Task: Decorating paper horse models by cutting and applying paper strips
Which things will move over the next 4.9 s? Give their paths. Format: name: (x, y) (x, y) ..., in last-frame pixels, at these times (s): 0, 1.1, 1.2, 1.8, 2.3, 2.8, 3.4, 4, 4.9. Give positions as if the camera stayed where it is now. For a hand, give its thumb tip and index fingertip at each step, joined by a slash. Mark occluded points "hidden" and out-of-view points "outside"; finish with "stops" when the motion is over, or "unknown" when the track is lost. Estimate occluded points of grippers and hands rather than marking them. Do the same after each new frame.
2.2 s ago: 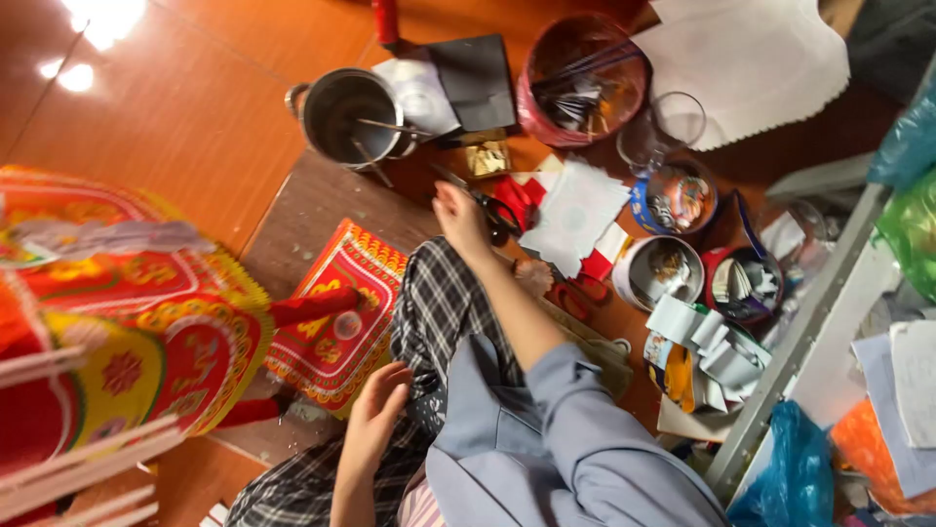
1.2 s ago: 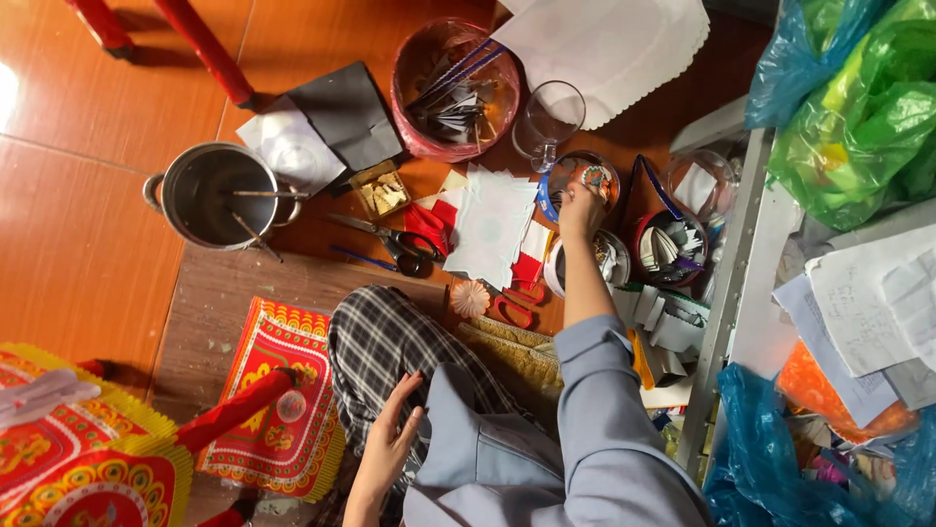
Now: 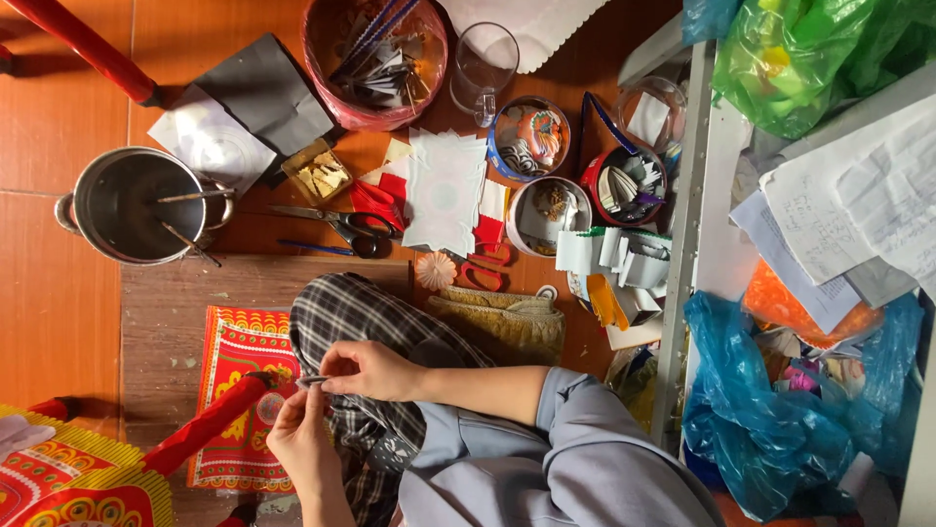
paper eye cutout: (310, 382) (300, 458) (291, 470) (282, 500) (277, 497) (278, 499) (277, 499) (281, 496) (314, 462)
left hand: (313, 386)/(317, 387) (298, 460)/(306, 454) (290, 476)/(298, 468) (279, 516)/(285, 501) (271, 513)/(283, 500) (268, 513)/(281, 503) (266, 514)/(279, 507) (277, 505)/(284, 503) (306, 473)/(310, 469)
right hand: (323, 389)/(323, 379) (300, 462)/(297, 457) (294, 472)/(293, 467) (288, 492)/(288, 486) (282, 492)/(283, 487) (281, 494)/(283, 489) (283, 491)/(284, 487) (287, 488)/(289, 481) (523, 184)/(514, 182)

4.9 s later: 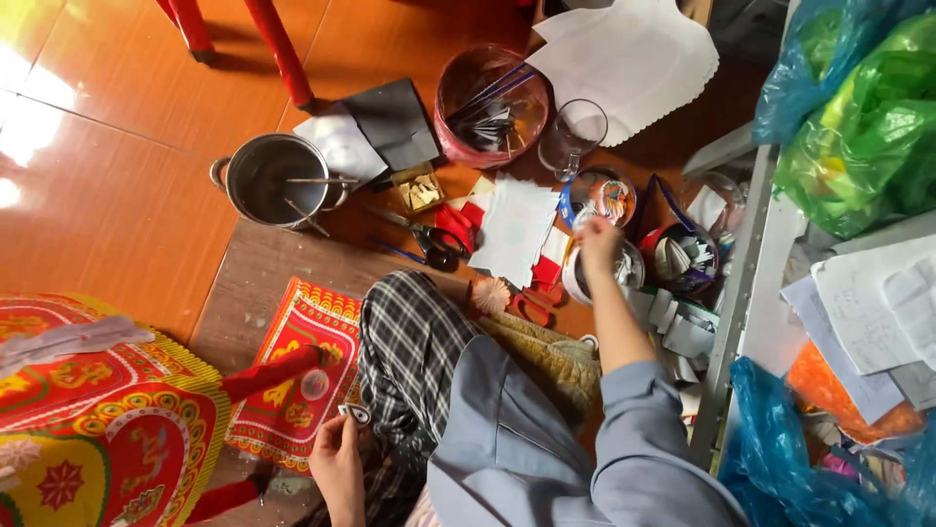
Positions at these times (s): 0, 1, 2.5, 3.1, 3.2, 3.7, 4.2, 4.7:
paper eye cutout: (357, 414) outside outside outside outside outside hidden hidden
paper eye cutout: (588, 218) (222, 508) outside outside outside outside outside hidden
left hand: (349, 421)/(352, 419) outside outside unknown
right hand: (586, 226)/(579, 223) (223, 498)/(218, 503) outside outside outside outside unknown

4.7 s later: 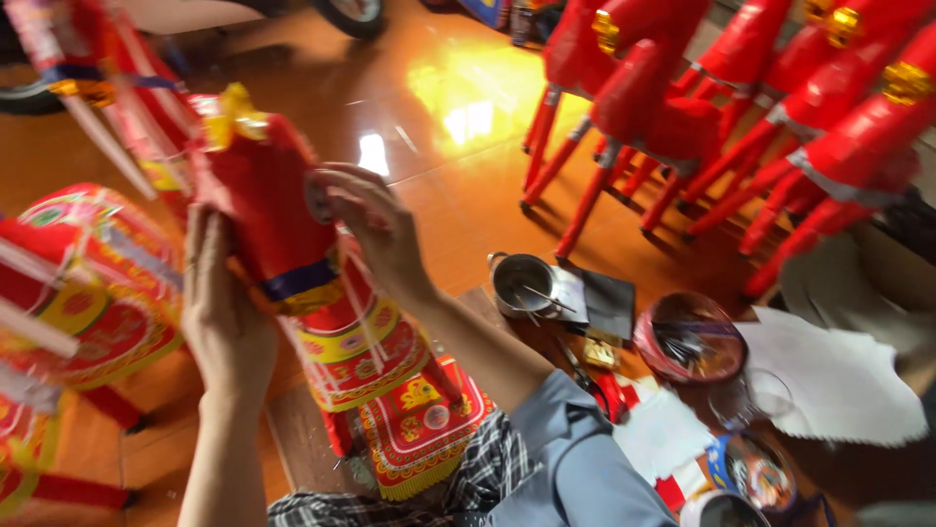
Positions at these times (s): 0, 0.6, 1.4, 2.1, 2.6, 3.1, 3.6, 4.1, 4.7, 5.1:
left hand: (230, 272)/(216, 217) (210, 290)/(209, 249) (221, 287)/(207, 247) outside outside outside outside outside (335, 444)/(336, 451) (362, 455)/(359, 465)
right hand: (338, 201)/(320, 177) (341, 220)/(310, 200) (346, 245)/(327, 210) (447, 487)/(443, 486) (438, 487)/(440, 486) (433, 491)/(434, 491) (429, 492)/(429, 493) (436, 487)/(436, 488) (435, 487)/(430, 490) (431, 481)/(427, 487)

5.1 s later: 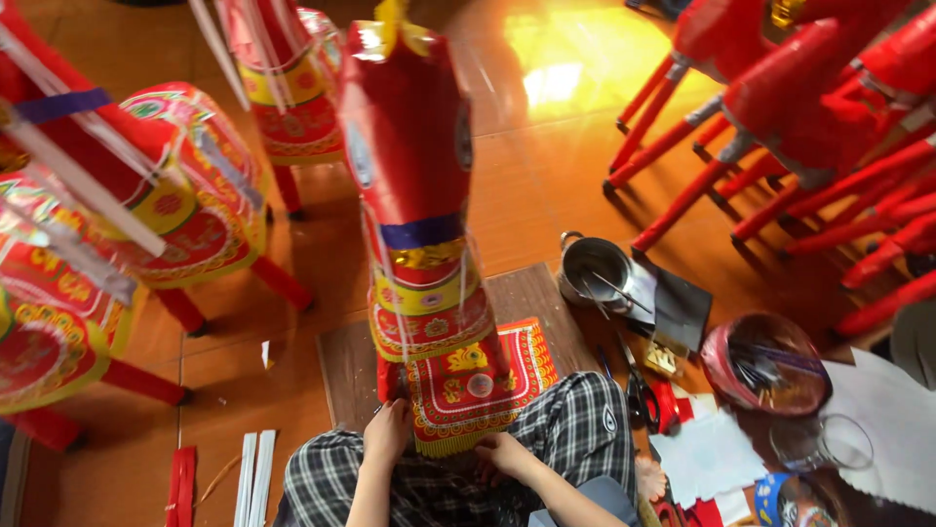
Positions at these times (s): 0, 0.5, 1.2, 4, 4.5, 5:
right hand: (475, 450)/(469, 453) (475, 448)/(470, 452) (538, 393)/(527, 392) outside outside outside

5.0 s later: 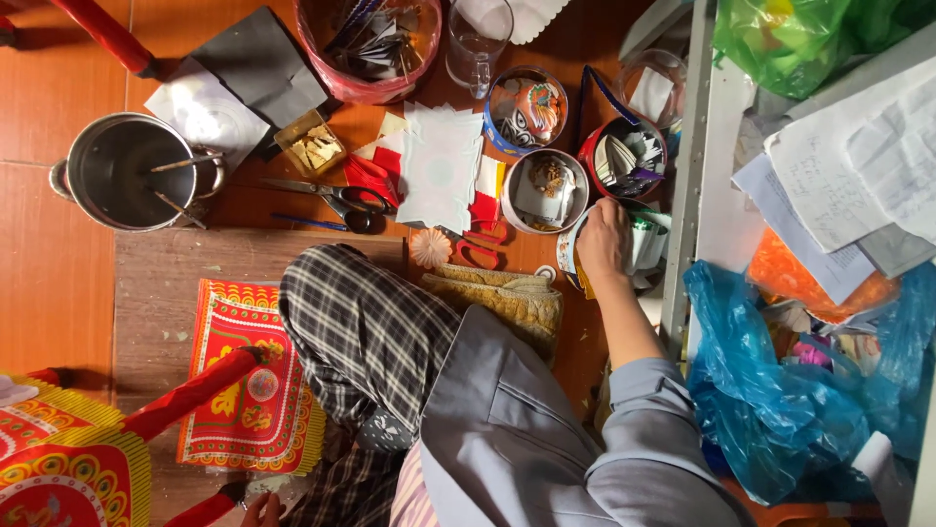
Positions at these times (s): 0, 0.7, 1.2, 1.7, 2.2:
silver paper with gold ornaments: (547, 187) (540, 179) (536, 180) stops
right hand: (591, 224)/(591, 215) (533, 219)/(532, 189) (531, 209)/(535, 185) (541, 198)/(543, 199) (544, 192)/(556, 191)

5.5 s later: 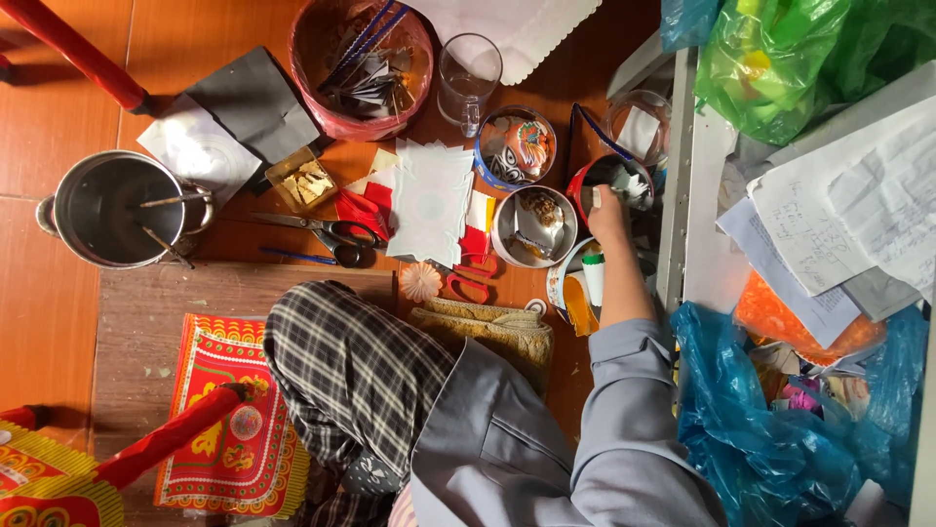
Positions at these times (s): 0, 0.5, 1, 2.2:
right hand: (594, 206)/(593, 186) (568, 180)/(577, 164) (303, 352)/(266, 339) (262, 477)/(256, 477)

